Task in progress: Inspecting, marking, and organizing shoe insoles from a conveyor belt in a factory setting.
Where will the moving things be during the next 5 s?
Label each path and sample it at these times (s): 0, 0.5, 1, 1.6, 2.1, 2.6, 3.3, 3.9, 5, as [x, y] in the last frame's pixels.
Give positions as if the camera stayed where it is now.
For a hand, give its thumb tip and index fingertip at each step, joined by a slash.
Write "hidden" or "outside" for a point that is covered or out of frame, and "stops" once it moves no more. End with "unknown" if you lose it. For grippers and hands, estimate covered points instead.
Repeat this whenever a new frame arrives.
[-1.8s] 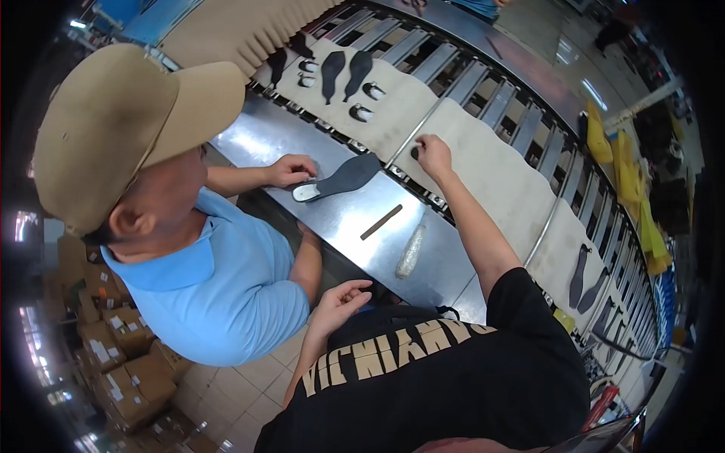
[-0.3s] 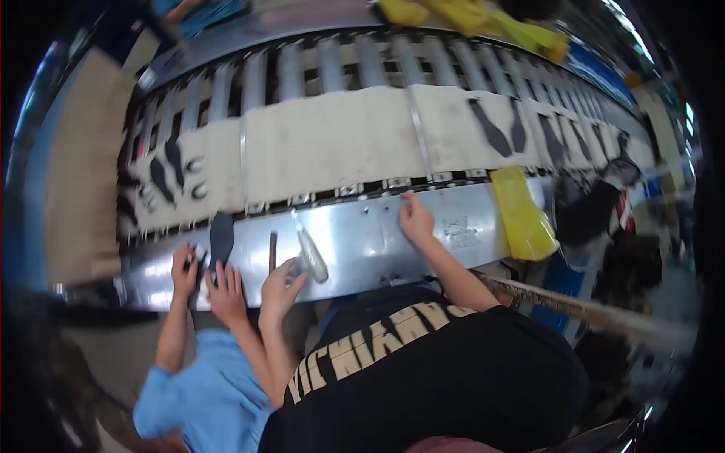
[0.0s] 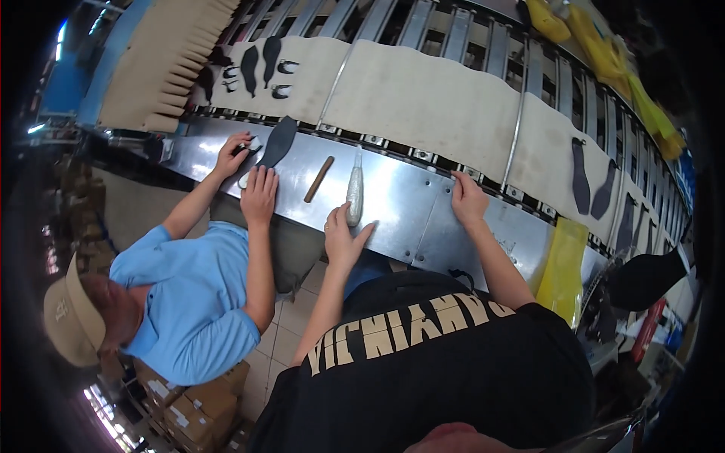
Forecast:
translucent glue squeeze bottle: [355, 195] [360, 180] [375, 178] [368, 85] outside outside outside stops
reddish-brown flat stick: hidden outside outside outside outside outside outside outside [448, 75]
left hand: [373, 230]/[349, 208] [368, 195]/[356, 183] [384, 201]/[371, 181] [359, 133]/[353, 130] [346, 166]/[332, 152] [288, 157]/[287, 146] [243, 171]/[248, 161] [240, 166]/[242, 158] [368, 185]/[362, 185]
right hand: [458, 181]/[455, 174] [456, 183]/[453, 176] [449, 175]/[445, 174] [383, 119]/[387, 105] outside/[383, 4] outside outside outside [472, 102]/[472, 97]

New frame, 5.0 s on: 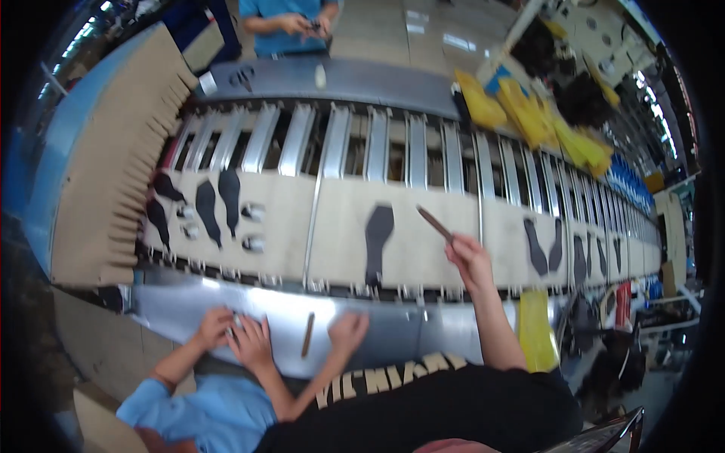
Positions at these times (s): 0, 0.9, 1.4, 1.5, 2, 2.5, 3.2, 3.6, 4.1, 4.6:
reddish-brown flat stick: [437, 225] [333, 399] [353, 379] [365, 380] [441, 351] [439, 355] [436, 362] hidden hidden hidden
black shoe sole with heel: [377, 240] [377, 240] [377, 240] [377, 240] [377, 240] [377, 240] [363, 283] [379, 340] [367, 350] [374, 350]
left hand: [365, 327]/[358, 327] [325, 369]/[328, 358] [366, 357]/[373, 349] [349, 347]/[358, 339] [355, 336]/[359, 337] [349, 330]/[357, 333] [362, 341]/[352, 323] [355, 361]/[362, 344] [357, 374]/[361, 355] [357, 373]/[358, 353]
right hand: [457, 244]/[453, 235] [372, 378]/[358, 377] [389, 368]/[379, 369] [399, 365]/[389, 365] [458, 339]/[461, 332] [385, 335]/[394, 336] [380, 301]/[374, 290] [383, 361]/[374, 345] [385, 364]/[378, 348] [385, 371]/[373, 350]

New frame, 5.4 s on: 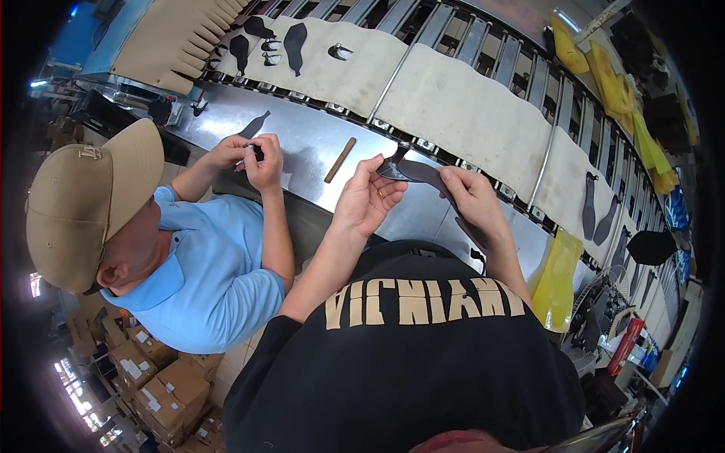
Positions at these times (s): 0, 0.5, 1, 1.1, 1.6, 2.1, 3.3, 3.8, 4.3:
black shoe sole with heel: [433, 181] [405, 177] [381, 166] [380, 164] [365, 151] [368, 156] [381, 155] stops
left hand: [375, 156]/[392, 165] [375, 150]/[381, 139] [359, 148]/[365, 135] [355, 146]/[361, 134] [346, 143]/[346, 132] [352, 141]/[348, 126] [358, 139]/[345, 124] stops
right hand: [445, 174]/[439, 176] [416, 163]/[412, 175] [379, 150]/[379, 129] [377, 144]/[376, 130] [359, 130]/[353, 121] [365, 132]/[356, 120] [358, 125]/[359, 123] stops

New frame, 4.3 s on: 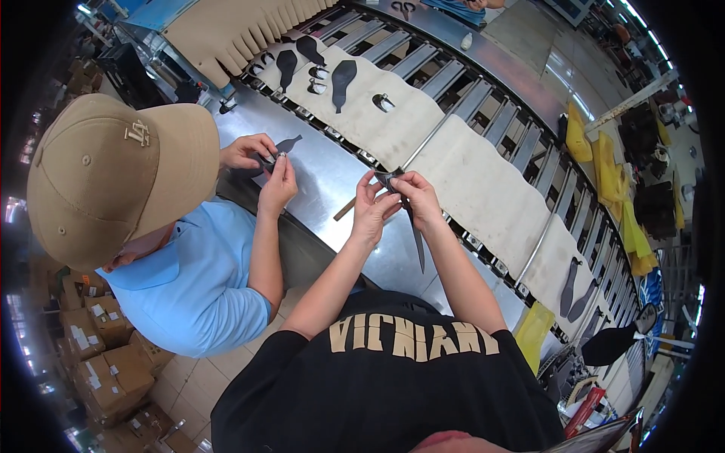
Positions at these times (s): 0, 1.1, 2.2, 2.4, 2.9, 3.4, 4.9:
reddish-brown flat stick: hidden [452, 289] [350, 186] [351, 182] [364, 172] [367, 170] [472, 204]
black shoe sole with heel: [411, 215] [392, 217] [371, 225] [375, 224] [371, 218] [375, 219] [457, 236]
left hand: [396, 196]/[377, 174] [384, 196]/[375, 165] [354, 202]/[345, 170] [355, 201]/[347, 168] [357, 196]/[350, 165] [360, 193]/[352, 165] [413, 217]/[417, 205]
right hand: [394, 181]/[397, 180] [452, 296]/[462, 296] [355, 192]/[355, 175] [356, 187]/[355, 173] [366, 177]/[360, 170] [369, 173]/[363, 169] [455, 211]/[458, 198]

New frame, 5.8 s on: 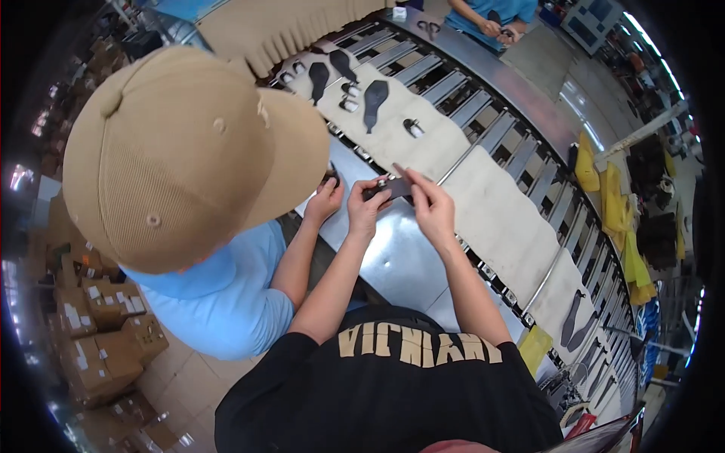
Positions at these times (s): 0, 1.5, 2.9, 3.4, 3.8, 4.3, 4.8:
reddish-brown flat stick: [406, 178] [524, 242] [445, 269] [444, 280] stops
black shoe sole with heel: [393, 189] [523, 221] [539, 243] stops
left hand: [388, 191]/[375, 185] [392, 246]/[393, 238] [402, 250]/[403, 247] [387, 230]/[376, 220] [376, 236]/[373, 228] [391, 248]/[391, 244] unknown
right hand: [415, 188]/[412, 172] [522, 241]/[529, 228] [443, 271]/[451, 263] [451, 261]/[456, 258] stops

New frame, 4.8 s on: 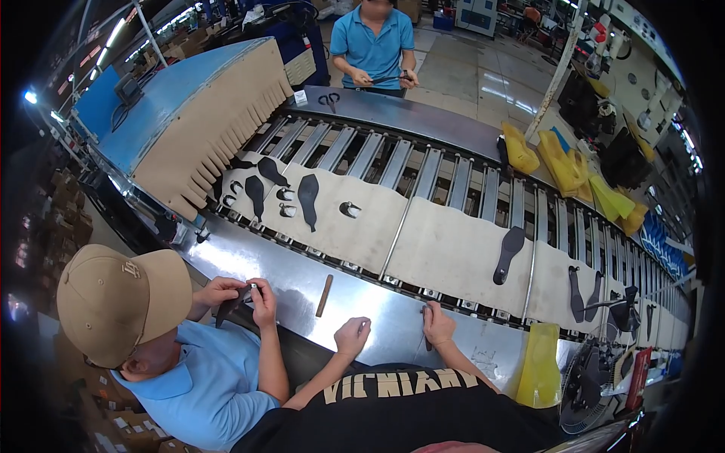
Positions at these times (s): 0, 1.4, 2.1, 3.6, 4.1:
black shoe sole with heel: [386, 79] [386, 79] [386, 79] [361, 279] [356, 295]
right hand: [428, 310]/[430, 305] [425, 310]/[427, 305] [423, 309]/[425, 305] [371, 274]/[370, 268] [369, 291]/[366, 286]

